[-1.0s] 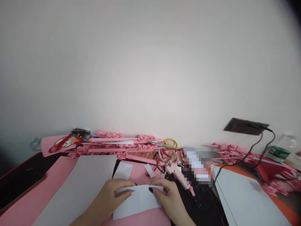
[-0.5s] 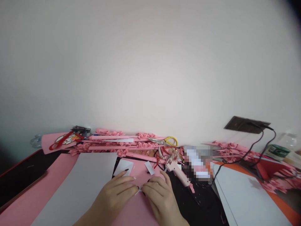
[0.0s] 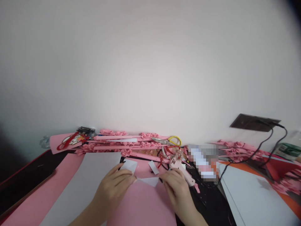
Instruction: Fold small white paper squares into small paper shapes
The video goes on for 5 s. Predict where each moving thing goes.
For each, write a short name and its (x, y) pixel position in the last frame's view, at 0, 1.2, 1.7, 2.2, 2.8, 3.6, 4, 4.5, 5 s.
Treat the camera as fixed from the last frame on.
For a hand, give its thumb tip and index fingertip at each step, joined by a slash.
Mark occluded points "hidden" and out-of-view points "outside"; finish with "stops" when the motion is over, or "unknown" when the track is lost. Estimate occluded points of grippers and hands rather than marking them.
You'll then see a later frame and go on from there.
white paper square: (148, 181) (134, 186) (134, 186) (134, 186) (140, 178) (147, 196) (143, 201) (144, 187) (145, 190)

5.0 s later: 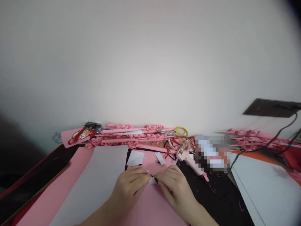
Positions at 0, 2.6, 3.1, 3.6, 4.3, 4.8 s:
white paper square: (153, 180) (152, 172) stops
left hand: (146, 180)/(154, 178) (141, 166)/(136, 149) (142, 166)/(136, 148) (143, 165)/(136, 148) (142, 165)/(137, 150) (140, 164)/(136, 151)

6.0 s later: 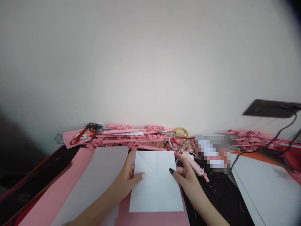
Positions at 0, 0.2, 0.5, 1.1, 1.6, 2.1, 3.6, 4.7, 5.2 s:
white paper square: (156, 180) (159, 182) (155, 179) (153, 172) (155, 197) (153, 203) (160, 178) (153, 183) (157, 183)
left hand: (144, 171)/(134, 149) (147, 182)/(148, 160) (145, 177)/(146, 163) (144, 174)/(145, 170) (149, 181)/(150, 185) (150, 183)/(154, 190) (147, 180)/(146, 153) (148, 178)/(151, 166) (147, 181)/(151, 167)
right hand: (172, 168)/(174, 154) (175, 166)/(175, 154) (169, 173)/(167, 164) (171, 175)/(168, 176) (163, 185)/(159, 190) (163, 186)/(157, 192) (170, 169)/(170, 176) (168, 174)/(162, 181) (167, 173)/(163, 178)

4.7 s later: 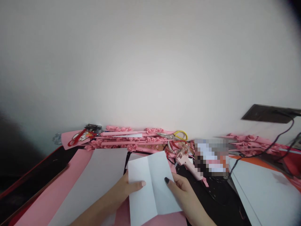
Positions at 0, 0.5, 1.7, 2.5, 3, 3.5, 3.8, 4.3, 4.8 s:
white paper square: (152, 187) (155, 187) (153, 182) (150, 180) (154, 185) (157, 194) (155, 199) (152, 197) (153, 200)
left hand: (146, 182)/(150, 169) (146, 185)/(150, 171) (144, 177)/(150, 176) (144, 179)/(150, 173) (147, 183)/(153, 176) (141, 180)/(144, 175) (142, 180)/(144, 179) (141, 173)/(142, 178) (145, 180)/(149, 175)
right hand: (167, 178)/(161, 185) (166, 177)/(162, 182) (167, 177)/(165, 162) (170, 175)/(172, 157) (167, 179)/(163, 180) (175, 176)/(170, 176) (172, 173)/(164, 179) (166, 193)/(159, 182) (162, 193)/(156, 190)

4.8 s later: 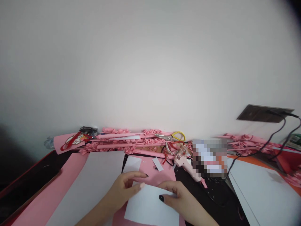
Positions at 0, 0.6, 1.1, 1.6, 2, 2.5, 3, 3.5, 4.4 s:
white paper square: (152, 205) (151, 207) (147, 192) (158, 186) (157, 179) (145, 204) (155, 199) (148, 199) (148, 204)
left hand: (143, 184)/(147, 178) (147, 190)/(153, 193) (141, 180)/(144, 186) (136, 170)/(139, 174) (144, 188)/(140, 155) (139, 181)/(143, 166) (140, 178)/(141, 166) (135, 177)/(143, 170) (144, 193)/(151, 179)
right hand: (161, 197)/(155, 194) (158, 192)/(148, 194) (175, 172)/(172, 174) (171, 173)/(170, 177) (172, 171)/(169, 172) (158, 194)/(154, 185) (166, 191)/(158, 174) (168, 190)/(164, 166) (165, 176)/(163, 179)

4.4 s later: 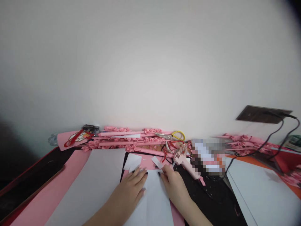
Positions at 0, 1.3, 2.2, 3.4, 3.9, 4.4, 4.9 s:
white paper square: (148, 199) (146, 204) (149, 199) (151, 189) (150, 201) (150, 203) (148, 205)
left hand: (143, 189)/(151, 175) (141, 184)/(147, 172) (147, 188)/(148, 167) (131, 165)/(131, 151) (139, 186)/(150, 178) (140, 184)/(150, 173) (142, 185)/(150, 173)
right hand: (165, 174)/(162, 176) (163, 181)/(162, 187) (166, 172)/(168, 184) (167, 177)/(165, 181) (165, 175)/(167, 182) (165, 172)/(164, 177) (166, 178)/(165, 184)

